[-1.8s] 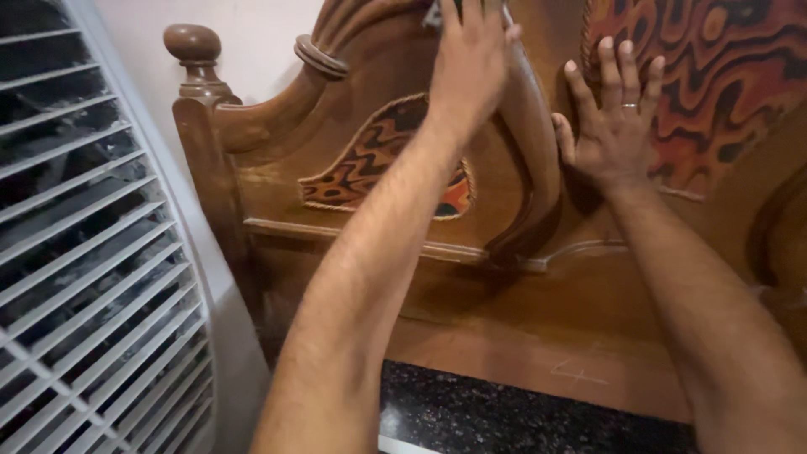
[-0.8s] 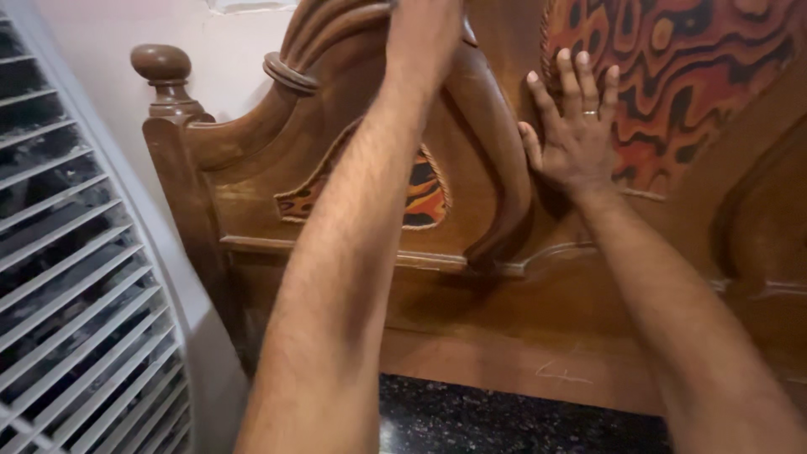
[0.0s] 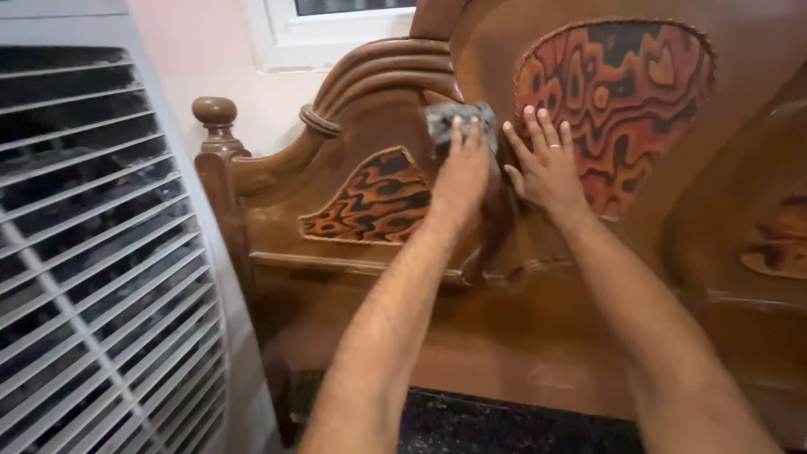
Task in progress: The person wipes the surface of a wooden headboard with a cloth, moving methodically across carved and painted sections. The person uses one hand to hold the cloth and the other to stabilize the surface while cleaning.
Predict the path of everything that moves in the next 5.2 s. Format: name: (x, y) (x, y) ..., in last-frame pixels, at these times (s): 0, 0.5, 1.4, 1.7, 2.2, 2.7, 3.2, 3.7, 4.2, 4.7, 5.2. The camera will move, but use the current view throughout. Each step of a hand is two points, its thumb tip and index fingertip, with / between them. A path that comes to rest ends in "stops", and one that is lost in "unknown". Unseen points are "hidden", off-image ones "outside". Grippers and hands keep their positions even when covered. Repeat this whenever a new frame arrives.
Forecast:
grey cleaning cloth: (459, 126) (499, 229) (545, 314) (565, 295) (565, 244) (546, 190) (507, 134) (495, 15) (681, 8) (661, 36) (643, 62)
left hand: (480, 162)/(482, 137) (491, 199)/(491, 183) (508, 321)/(536, 296) (537, 316)/(540, 284) (557, 259)/(550, 231) (509, 203)/(519, 162) (482, 155)/(465, 100) (479, 156)/(468, 102) (482, 163)/(478, 105) (482, 159)/(479, 103) (488, 169)/(484, 110)
right hand: (508, 169)/(508, 125) (531, 219)/(533, 191) (581, 294)/(545, 281) (572, 299)/(574, 261) (581, 251)/(572, 226) (552, 203)/(546, 183) (535, 190)/(507, 158) (499, 72)/(489, 50) (629, 37)/outside (695, 34)/(721, 4) (613, 99)/(627, 65)

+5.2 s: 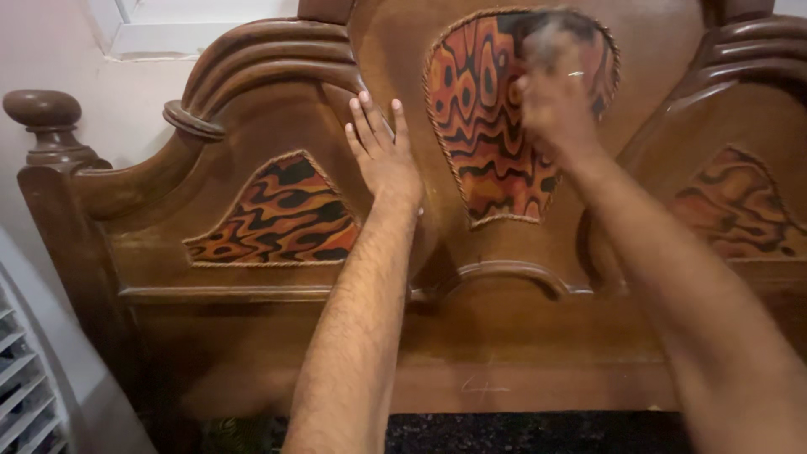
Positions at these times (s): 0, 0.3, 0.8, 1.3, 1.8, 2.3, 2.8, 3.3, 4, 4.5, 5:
grey cleaning cloth: (552, 44) (558, 56) (448, 111) (410, 95) (351, 40) (514, 46) (554, 75) (484, 117) (442, 199) (604, 117) (555, 205)
left hand: (404, 168)/(392, 101) (401, 168)/(395, 105) (398, 163)/(397, 106) (399, 169)/(394, 113) (404, 167)/(400, 123) (408, 170)/(398, 108) stops
right hand: (526, 85)/(536, 47) (530, 101)/(537, 68) (465, 158)/(450, 133) (425, 131)/(409, 106) (383, 91)/(350, 35) (525, 60)/(506, 25) (572, 100)/(556, 59) (485, 156)/(475, 120) (464, 229)/(438, 214) (604, 152)/(591, 133) (572, 241)/(560, 221)

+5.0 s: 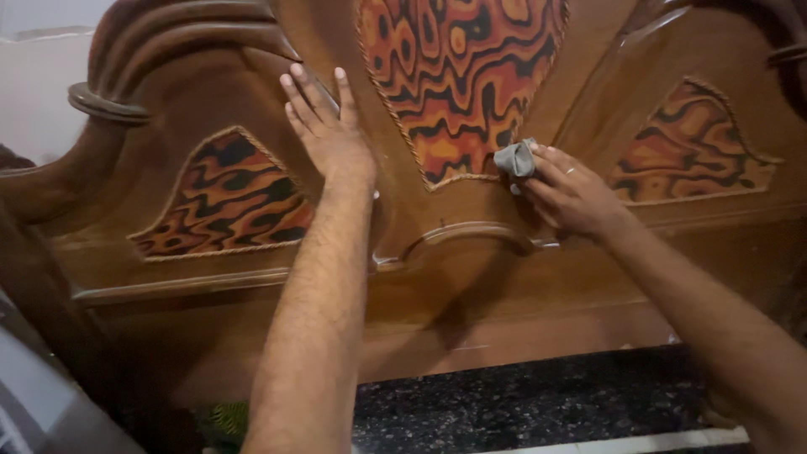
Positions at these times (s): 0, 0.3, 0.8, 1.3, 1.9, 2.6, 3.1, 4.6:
grey cleaning cloth: (516, 160) (564, 72) (559, 49) (531, 41) (465, 99) (492, 90) (433, 95) (357, 99)
left hand: (347, 137)/(335, 65) (347, 131)/(333, 66) (345, 132)/(333, 66) (349, 135)/(347, 67) (354, 142)/(348, 72) (468, 136)/(496, 87) (402, 114)/(418, 89) (371, 136)/(360, 98)
right hand: (536, 196)/(521, 177) (569, 111)/(557, 78) (553, 93)/(551, 49) (525, 83)/(509, 49) (455, 136)/(445, 103) (472, 138)/(499, 102) (451, 148)/(490, 98) (454, 148)/(468, 104)

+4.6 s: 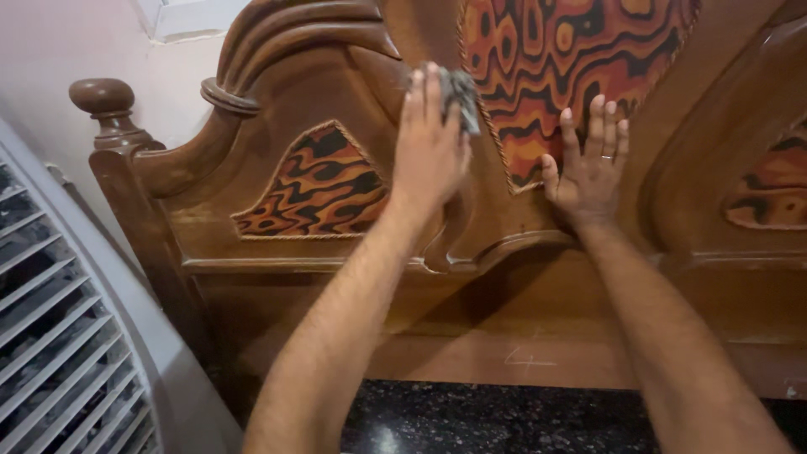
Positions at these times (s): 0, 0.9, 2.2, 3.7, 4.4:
grey cleaning cloth: (454, 98) (449, 107) (474, 136) (440, 46) (441, 48)
left hand: (463, 135)/(456, 97) (429, 125)/(442, 113) (488, 191)/(477, 143) (462, 153)/(443, 46) (460, 155)/(450, 53)
right hand: (546, 153)/(568, 108) (547, 154)/(569, 110) (549, 156)/(571, 111) (481, 269)/(464, 261) (448, 263)/(416, 253)

